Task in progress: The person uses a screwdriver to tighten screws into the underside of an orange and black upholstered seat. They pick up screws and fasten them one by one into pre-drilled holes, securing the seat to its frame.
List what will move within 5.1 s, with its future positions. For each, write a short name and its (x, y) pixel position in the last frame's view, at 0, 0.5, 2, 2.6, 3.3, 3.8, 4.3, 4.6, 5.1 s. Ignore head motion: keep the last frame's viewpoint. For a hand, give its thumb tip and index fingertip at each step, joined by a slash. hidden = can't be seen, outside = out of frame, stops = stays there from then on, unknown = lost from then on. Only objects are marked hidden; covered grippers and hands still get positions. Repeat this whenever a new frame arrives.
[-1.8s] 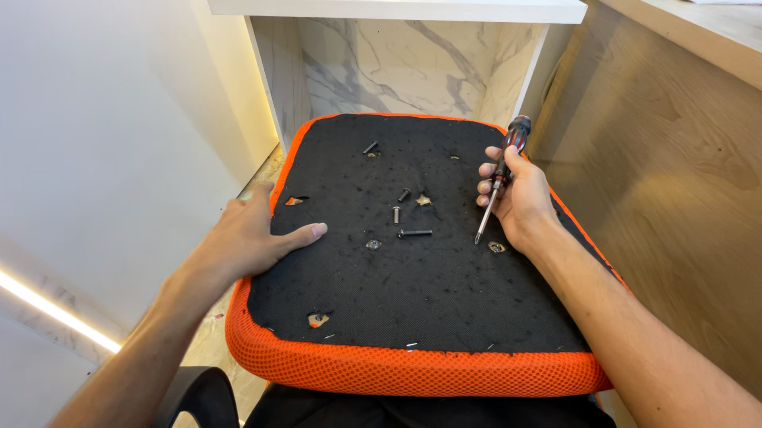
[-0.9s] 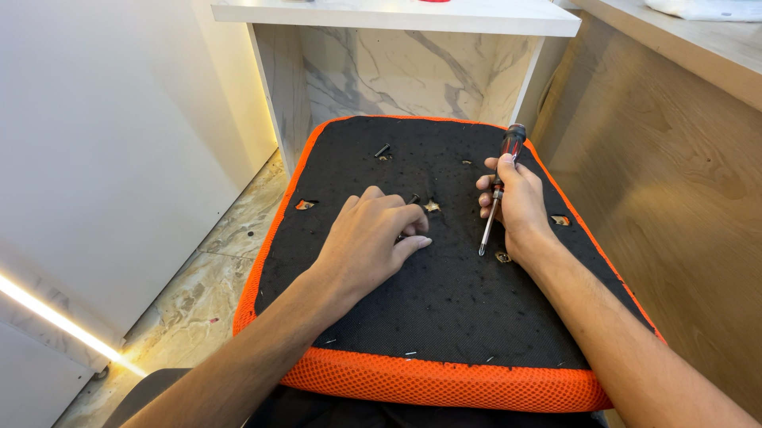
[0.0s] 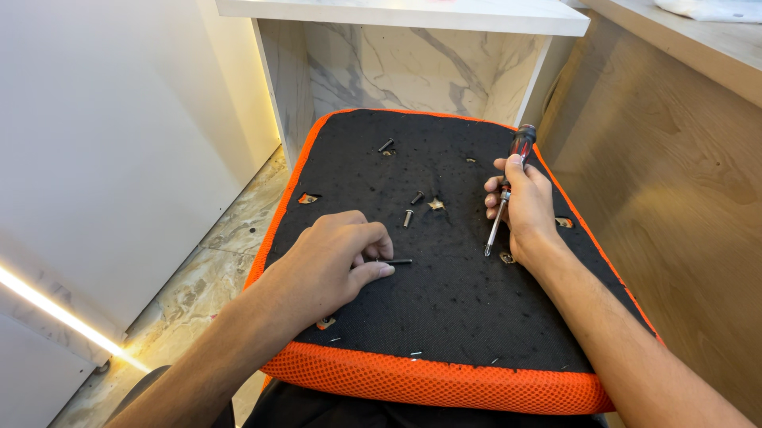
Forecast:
red and black screwdriver: (507, 188) (508, 189) (471, 133) (365, 149) (364, 152) (356, 153) (357, 157) (369, 170) (381, 174)
long dark screw: (396, 262) (351, 281) (339, 290) (344, 287) hidden hidden hidden (347, 288) (343, 289)
left hand: (389, 271)/(382, 260) (348, 279)/(342, 271) (347, 307)/(352, 282) (347, 303)/(357, 279) (341, 300)/(351, 282) (344, 308)/(350, 296) (352, 309)/(357, 296) (349, 304)/(350, 284) (347, 302)/(359, 277)
right hand: (515, 155)/(496, 165) (516, 154)/(498, 165) (486, 103)/(468, 94) (381, 126)/(337, 105) (354, 151)/(332, 126) (351, 151)/(323, 123) (337, 151)/(347, 115) (392, 144)/(342, 101) (420, 142)/(347, 115)

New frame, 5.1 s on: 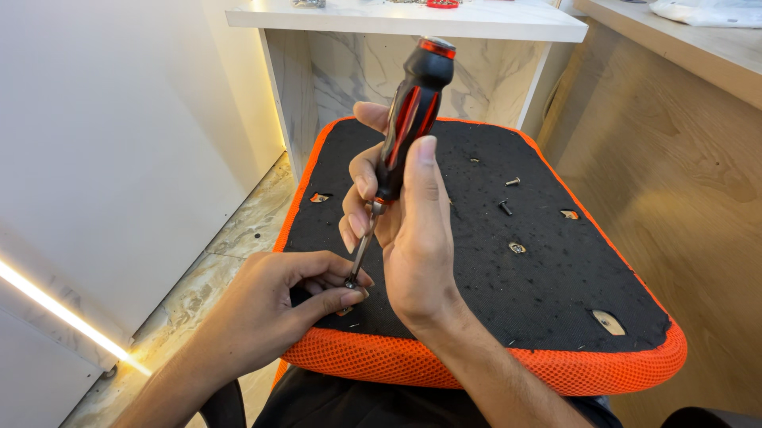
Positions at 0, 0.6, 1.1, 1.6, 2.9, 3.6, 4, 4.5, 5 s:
red and black screwdriver: (392, 170) (384, 169) (369, 165) (402, 163) (533, 193) (571, 185) (579, 184) (565, 173) (540, 169)
long dark screw: (351, 288) (353, 289) (348, 289) (345, 288) (350, 287) (442, 224) (439, 213) stops
left hand: (357, 298)/(368, 275) (361, 301)/(351, 284) (358, 307)/(358, 288) (357, 305)/(357, 284) (367, 296)/(355, 292) (461, 240)/(449, 228) (505, 280)/(509, 254) (504, 283)/(514, 259) (503, 282)/(503, 252)
right hand: (430, 138)/(359, 115) (430, 144)/(349, 120) (401, 148)/(326, 132) (417, 147)/(369, 132) (552, 157)/(524, 169) (596, 157)/(569, 158) (612, 152)/(583, 151) (596, 148)/(558, 142) (559, 149)/(529, 148)

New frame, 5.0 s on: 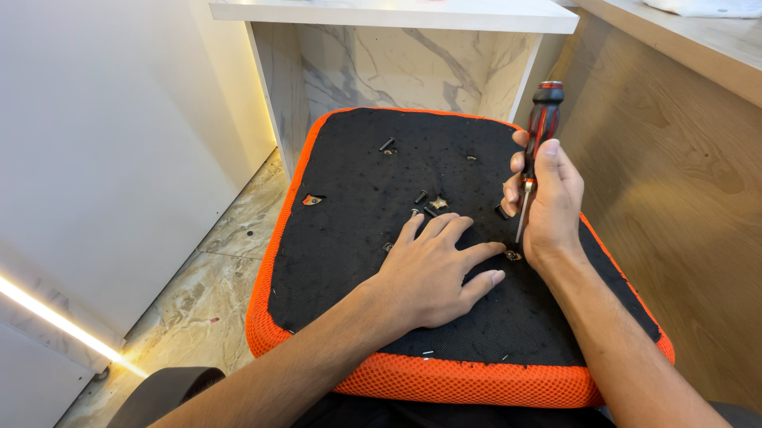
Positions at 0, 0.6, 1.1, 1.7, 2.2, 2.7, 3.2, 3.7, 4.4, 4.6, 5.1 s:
red and black screwdriver: (532, 163) (550, 168) (549, 172) (564, 170) (561, 170) (561, 171) (542, 168) (534, 166) stops
left hand: (496, 279)/(496, 248) (487, 266)/(454, 222) (505, 287)/(503, 256) (502, 286)/(501, 257) stops
right hand: (552, 142)/(521, 141) (545, 137)/(535, 149) (554, 137)/(538, 153) (611, 139)/(560, 142) (606, 139)/(556, 144) (609, 138)/(555, 146) (537, 141)/(533, 144) (529, 142)/(533, 146) (572, 140)/(520, 144) (527, 143)/(529, 142) (529, 146)/(525, 145)

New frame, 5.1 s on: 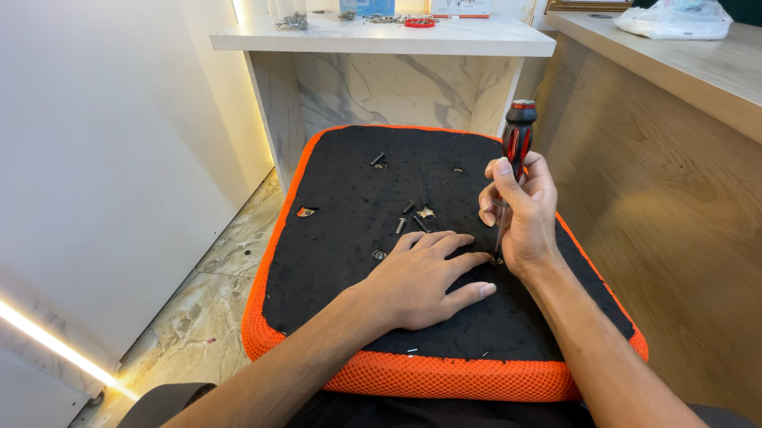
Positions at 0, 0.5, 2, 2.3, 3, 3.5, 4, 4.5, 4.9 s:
right hand: (506, 158)/(505, 157) (524, 155)/(515, 157) (537, 156)/(505, 157) (552, 156)/(512, 153) (519, 156)/(516, 157) (521, 154)/(516, 161) (539, 150)/(512, 164) (550, 154)/(497, 163) (544, 154)/(502, 162)

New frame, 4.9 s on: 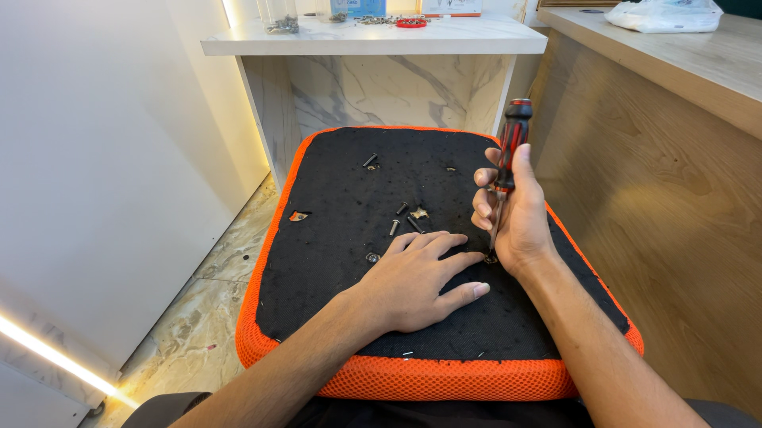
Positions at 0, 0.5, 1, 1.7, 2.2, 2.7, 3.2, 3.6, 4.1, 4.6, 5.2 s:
right hand: (532, 151)/(491, 160) (519, 154)/(480, 157) (530, 148)/(488, 155) (502, 153)/(490, 157) (533, 151)/(488, 158) (522, 153)/(481, 157) (517, 153)/(487, 153) (520, 153)/(490, 154) (516, 151)/(495, 151) (530, 154)/(500, 149) (493, 159)/(495, 155)

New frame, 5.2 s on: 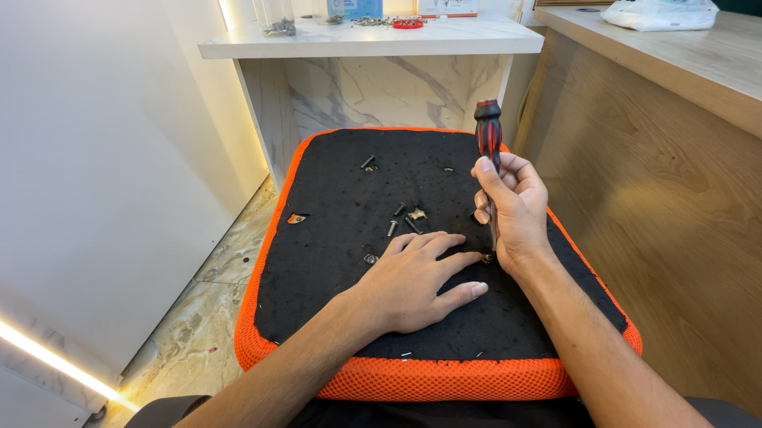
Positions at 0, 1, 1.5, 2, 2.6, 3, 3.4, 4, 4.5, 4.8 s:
red and black screwdriver: (491, 176) (518, 211) (549, 212) (552, 221) (548, 230) (538, 232) (546, 225) (556, 226) (570, 229) (568, 230)
long dark screw: (412, 226) (412, 226) (412, 226) (412, 226) (412, 226) (412, 226) (415, 225) (419, 223) (474, 170) (540, 186)
left hand: (480, 291)/(475, 260) (483, 294)/(479, 254) (370, 207)/(358, 182) (339, 208)/(305, 189) (307, 224)/(281, 196) (388, 238)/(402, 194) (407, 240)/(420, 231) (405, 235)/(407, 229) (466, 193)/(465, 191) (544, 197)/(533, 194)
right hand: (489, 160)/(491, 156) (533, 162)/(503, 180) (545, 156)/(534, 186) (518, 206)/(523, 213) (522, 224)/(522, 227) (504, 216)/(516, 228) (514, 199)/(513, 221) (522, 202)/(527, 227) (539, 209)/(546, 232) (542, 206)/(534, 227)

